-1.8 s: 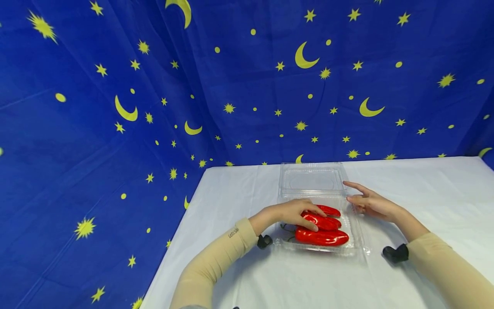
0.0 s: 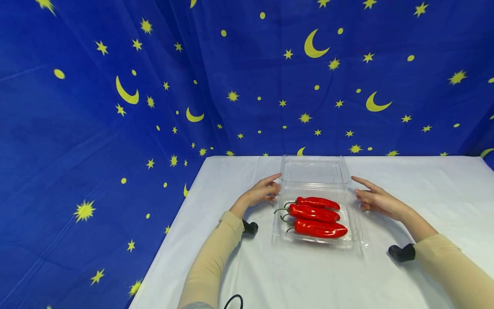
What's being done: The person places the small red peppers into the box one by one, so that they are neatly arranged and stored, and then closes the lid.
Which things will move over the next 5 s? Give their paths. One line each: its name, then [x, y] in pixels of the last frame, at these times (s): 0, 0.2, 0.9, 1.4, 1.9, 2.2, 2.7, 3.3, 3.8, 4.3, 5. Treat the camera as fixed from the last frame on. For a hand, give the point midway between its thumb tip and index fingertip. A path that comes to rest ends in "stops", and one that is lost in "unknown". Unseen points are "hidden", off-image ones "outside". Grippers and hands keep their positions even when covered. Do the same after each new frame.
red pepper: [314, 214] [314, 214] [314, 214] [314, 214] [314, 214] [314, 214] [314, 214] [314, 214] [314, 214] [314, 215] [311, 199]
clear plastic box with hinged lid: [316, 202] [316, 202] [316, 198] [318, 195] [318, 205] [319, 212] [319, 214] [320, 215] [320, 216] [318, 215] [315, 198]
left hand: [279, 182] [279, 181] [278, 181] [278, 182] [278, 185] [277, 188] [277, 189] [274, 196] [274, 211] [274, 213] [273, 199]
right hand: [352, 186] [352, 186] [350, 185] [352, 186] [352, 190] [354, 193] [357, 194] [362, 204] [363, 221] [362, 225] [352, 208]

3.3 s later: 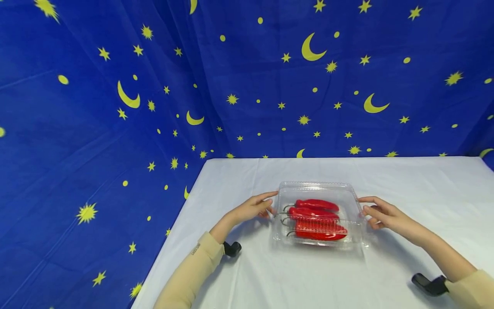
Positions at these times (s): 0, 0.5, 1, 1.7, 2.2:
red pepper: [314, 215] [314, 215] [313, 216] [310, 200] [311, 199]
clear plastic box with hinged lid: [319, 215] [318, 217] [317, 216] [314, 199] [314, 199]
left hand: [273, 197] [273, 212] [273, 214] [273, 201] [276, 204]
right hand: [361, 205] [361, 222] [360, 225] [351, 209] [354, 208]

